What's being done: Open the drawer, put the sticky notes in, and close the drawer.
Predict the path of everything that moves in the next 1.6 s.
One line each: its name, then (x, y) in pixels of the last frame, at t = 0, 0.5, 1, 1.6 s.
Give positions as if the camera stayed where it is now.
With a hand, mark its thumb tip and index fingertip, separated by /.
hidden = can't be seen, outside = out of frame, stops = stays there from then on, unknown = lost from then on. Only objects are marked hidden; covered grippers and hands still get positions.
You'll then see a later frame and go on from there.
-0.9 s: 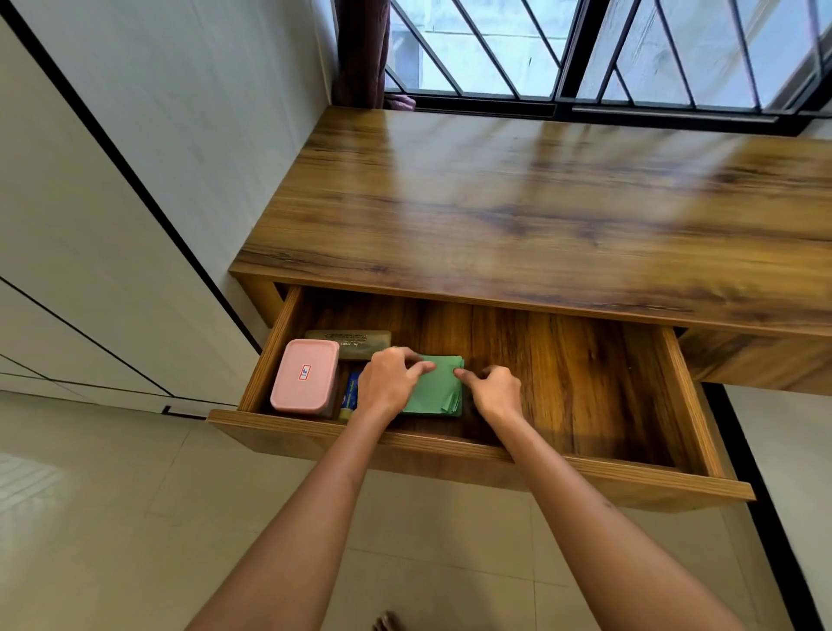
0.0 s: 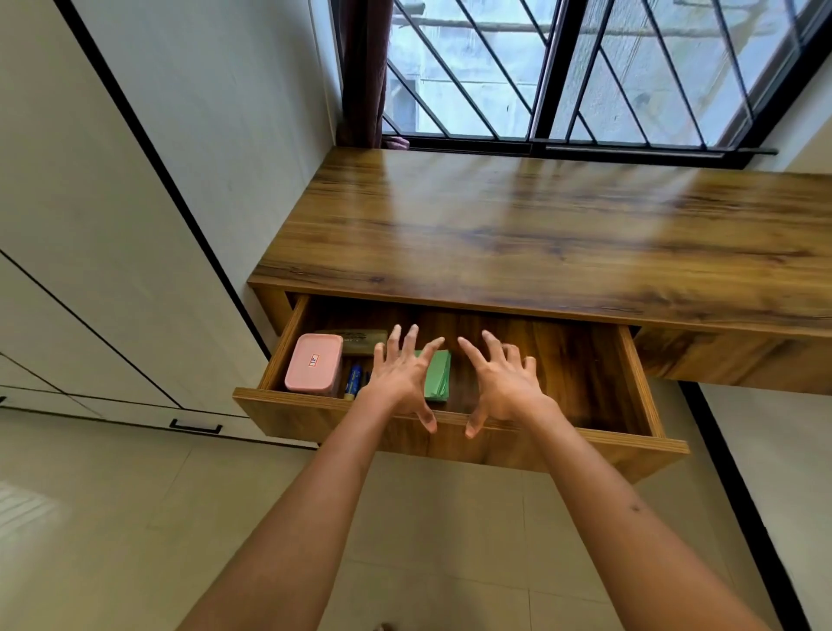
wooden desk drawer: (455, 436) (457, 389) (459, 338) (447, 334)
left hand: (434, 422)/(439, 335) (437, 373)/(441, 287) (443, 294)/(452, 275) (448, 303)/(449, 292)
right hand: (464, 427)/(463, 333) (466, 374)/(483, 289) (483, 308)/(478, 278) (466, 321)/(479, 309)

